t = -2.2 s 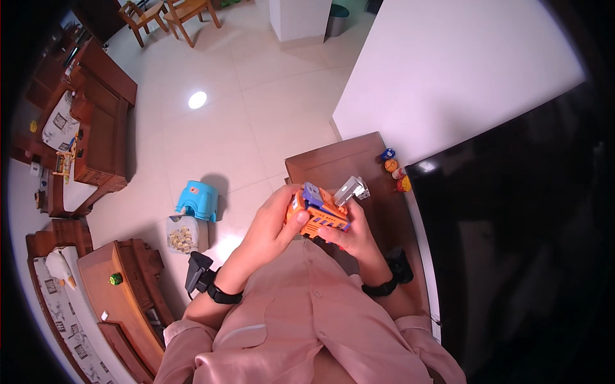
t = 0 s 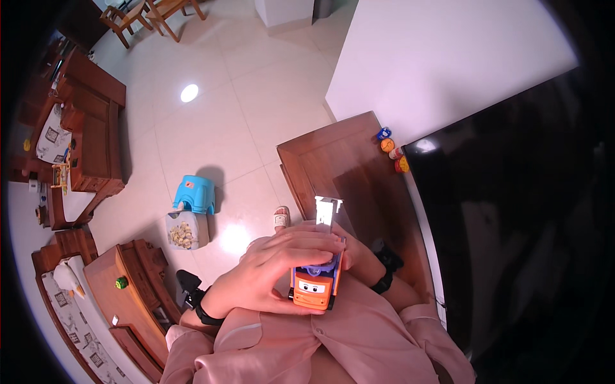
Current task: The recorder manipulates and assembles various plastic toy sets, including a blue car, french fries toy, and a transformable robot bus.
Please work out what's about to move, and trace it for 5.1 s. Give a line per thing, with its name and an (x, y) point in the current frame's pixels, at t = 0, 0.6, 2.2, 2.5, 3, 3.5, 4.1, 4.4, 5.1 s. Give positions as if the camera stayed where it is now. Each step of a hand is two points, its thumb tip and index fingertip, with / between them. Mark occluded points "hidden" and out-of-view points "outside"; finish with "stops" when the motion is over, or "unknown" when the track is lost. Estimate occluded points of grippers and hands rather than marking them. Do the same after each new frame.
orange and purple toy truck with gray ladder: (317, 271) (328, 250) (309, 244) (309, 255) (314, 253) (303, 244) (314, 206) (314, 203) (313, 194)
left hand: (317, 310)/(330, 258) (311, 287)/(329, 237) (301, 252)/(319, 224) (299, 299)/(324, 231) (313, 272)/(325, 227) (304, 276)/(314, 220) (304, 245)/(301, 180) (306, 224)/(304, 186) (306, 218)/(303, 178)
right hand: (346, 265)/(291, 232) (347, 265)/(321, 225) (337, 244)/(298, 217) (340, 244)/(293, 229) (341, 233)/(291, 215) (335, 225)/(286, 219) (311, 221)/(319, 184) (344, 197)/(358, 167) (341, 201)/(357, 191)

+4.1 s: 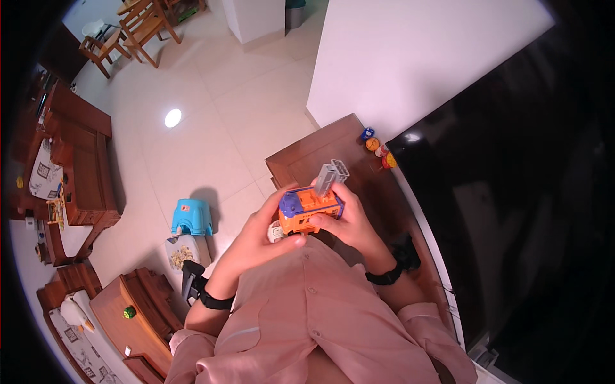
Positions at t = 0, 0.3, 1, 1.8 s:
orange and purple toy truck with gray ladder: (309, 208) (309, 206) (307, 197) (323, 215)
left hand: (304, 246)/(294, 186) (304, 228)/(297, 192) (303, 222)/(296, 183) (315, 231)/(319, 198)
right hand: (308, 223)/(312, 187) (336, 196)/(345, 166) (334, 201)/(348, 189) (340, 231)/(362, 184)

